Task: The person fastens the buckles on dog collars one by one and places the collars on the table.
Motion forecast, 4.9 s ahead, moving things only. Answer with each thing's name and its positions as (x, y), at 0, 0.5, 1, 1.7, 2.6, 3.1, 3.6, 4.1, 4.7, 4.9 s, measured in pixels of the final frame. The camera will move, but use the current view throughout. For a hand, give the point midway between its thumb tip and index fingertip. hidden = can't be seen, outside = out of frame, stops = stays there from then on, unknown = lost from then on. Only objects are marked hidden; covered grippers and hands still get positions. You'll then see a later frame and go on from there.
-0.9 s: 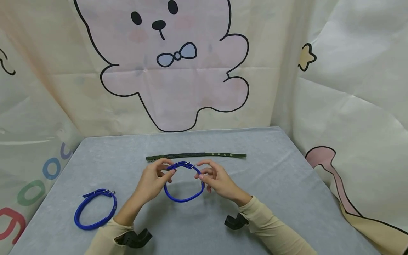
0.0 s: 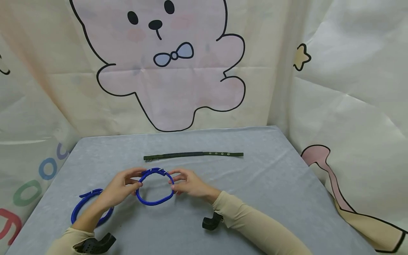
blue dog collar: (155, 203) (138, 213) (133, 217) (141, 222) stops
left hand: (147, 177) (134, 186) (129, 197) (129, 200) (131, 196) (147, 174) (152, 155) (152, 154) (150, 160) (149, 162)
right hand: (171, 182) (158, 195) (154, 196) (152, 198) (159, 191) (181, 174) (207, 156) (230, 150) (242, 154) (241, 155)

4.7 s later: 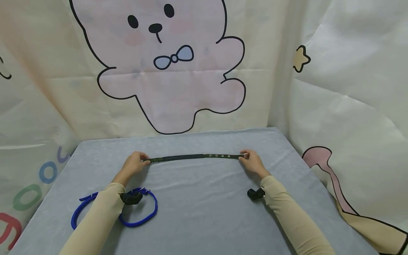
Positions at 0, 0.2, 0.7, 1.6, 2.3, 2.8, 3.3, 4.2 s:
dark green dog collar: (194, 156) (194, 156) (192, 153) (190, 165) (188, 175) (191, 186) (192, 191) (196, 193)
left hand: (151, 162) (150, 164) (145, 163) (146, 148) (159, 149) (165, 153) (170, 155) (186, 163)
right hand: (243, 156) (242, 157) (244, 147) (238, 139) (219, 148) (212, 152) (209, 154) (205, 162)

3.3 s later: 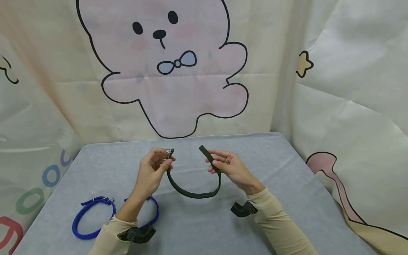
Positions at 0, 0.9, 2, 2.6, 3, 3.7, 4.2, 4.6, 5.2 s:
dark green dog collar: (194, 196) (198, 198) (201, 206) (194, 202) (193, 201) (194, 199) (194, 208) (195, 203) (195, 199)
left hand: (173, 159) (188, 167) (195, 174) (191, 172) (191, 173) (191, 172) (196, 177) (194, 172) (194, 172)
right hand: (212, 158) (208, 166) (207, 174) (202, 172) (203, 178) (202, 164) (198, 174) (201, 171) (202, 171)

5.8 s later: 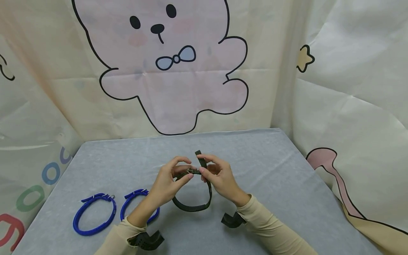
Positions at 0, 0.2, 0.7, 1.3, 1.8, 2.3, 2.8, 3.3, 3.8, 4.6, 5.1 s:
dark green dog collar: (191, 209) (190, 204) (188, 204) (188, 204) (187, 201) (185, 195) (188, 196) (187, 199) (188, 195) (189, 202) (188, 208)
left hand: (195, 170) (194, 170) (192, 170) (193, 168) (189, 165) (186, 163) (187, 165) (182, 157) (185, 163) (191, 169) (189, 161)
right hand: (201, 165) (201, 163) (198, 171) (199, 171) (198, 169) (199, 167) (199, 168) (199, 166) (200, 165) (196, 171) (194, 172)

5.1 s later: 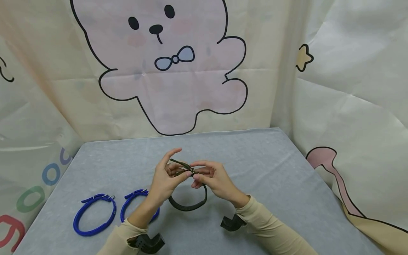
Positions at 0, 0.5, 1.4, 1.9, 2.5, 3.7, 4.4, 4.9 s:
dark green dog collar: (187, 208) (189, 210) (191, 204) (184, 199) (185, 198) (186, 203) stops
right hand: (193, 172) (194, 171) (201, 167) (195, 170) (198, 161) (198, 162) (196, 165) (195, 166)

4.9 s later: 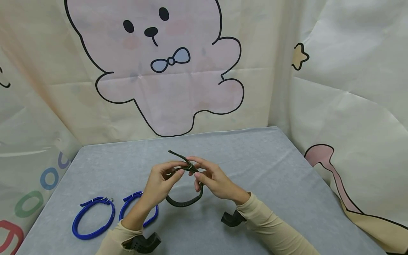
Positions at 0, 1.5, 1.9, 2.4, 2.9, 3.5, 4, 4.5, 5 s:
dark green dog collar: (183, 204) (186, 202) (189, 198) (188, 192) (188, 194) (188, 195) (185, 200) (185, 204) (185, 204)
right hand: (192, 167) (193, 169) (195, 165) (197, 166) (197, 164) (196, 165) (196, 167) (196, 172) (197, 176)

